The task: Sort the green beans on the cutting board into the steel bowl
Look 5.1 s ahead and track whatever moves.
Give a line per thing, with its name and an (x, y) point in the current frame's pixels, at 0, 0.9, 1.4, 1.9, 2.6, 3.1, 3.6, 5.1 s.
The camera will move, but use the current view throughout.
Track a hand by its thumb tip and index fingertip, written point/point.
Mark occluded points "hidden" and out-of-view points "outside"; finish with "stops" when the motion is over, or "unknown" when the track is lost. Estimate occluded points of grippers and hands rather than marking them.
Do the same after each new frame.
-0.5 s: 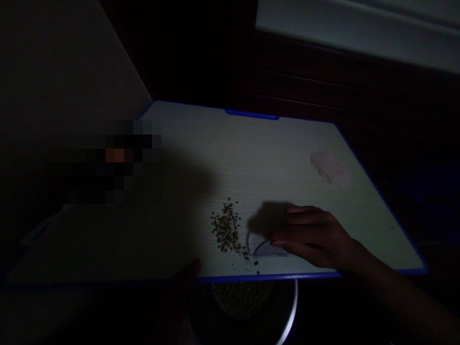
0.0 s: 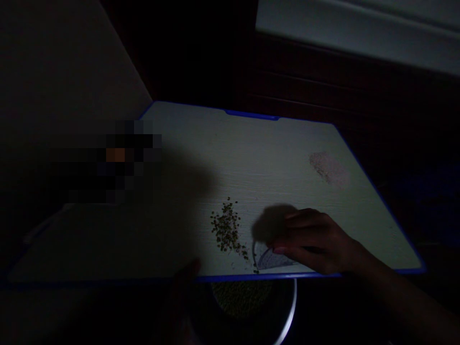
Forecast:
clear plastic protractor: (276, 255) (273, 257) (273, 240) (275, 258) (271, 256) (272, 261) (268, 263) (265, 252)
left hand: (194, 271)/(194, 266) (197, 273)/(190, 269) (192, 266)/(198, 266) (197, 267)/(196, 264) (196, 263)/(201, 263) (197, 260)/(201, 261) unknown
right hand: (281, 252)/(273, 253) (279, 257)/(268, 259) (283, 240)/(273, 238) (281, 256)/(271, 260) (278, 257)/(267, 256) (279, 260)/(270, 260) (278, 263)/(267, 262) (274, 251)/(263, 249)

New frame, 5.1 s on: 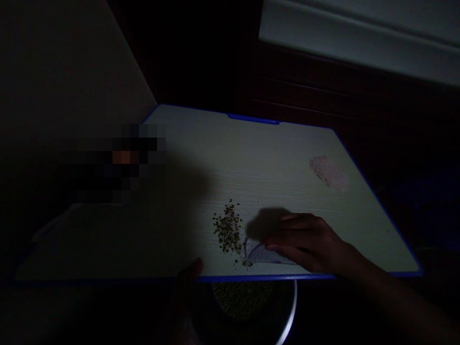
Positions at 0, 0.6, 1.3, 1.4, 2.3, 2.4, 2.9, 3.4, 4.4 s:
clear plastic protractor: (266, 253) (273, 249) (270, 259) (270, 260) (266, 262) (266, 263) (264, 259) (275, 221) (262, 254)
right hand: (275, 252)/(264, 250) (280, 248)/(270, 246) (279, 258)/(268, 258) (280, 259)/(269, 260) (278, 263)/(265, 261) (277, 266)/(263, 263) (276, 260)/(262, 258) (283, 221)/(274, 220) (271, 257)/(258, 253)

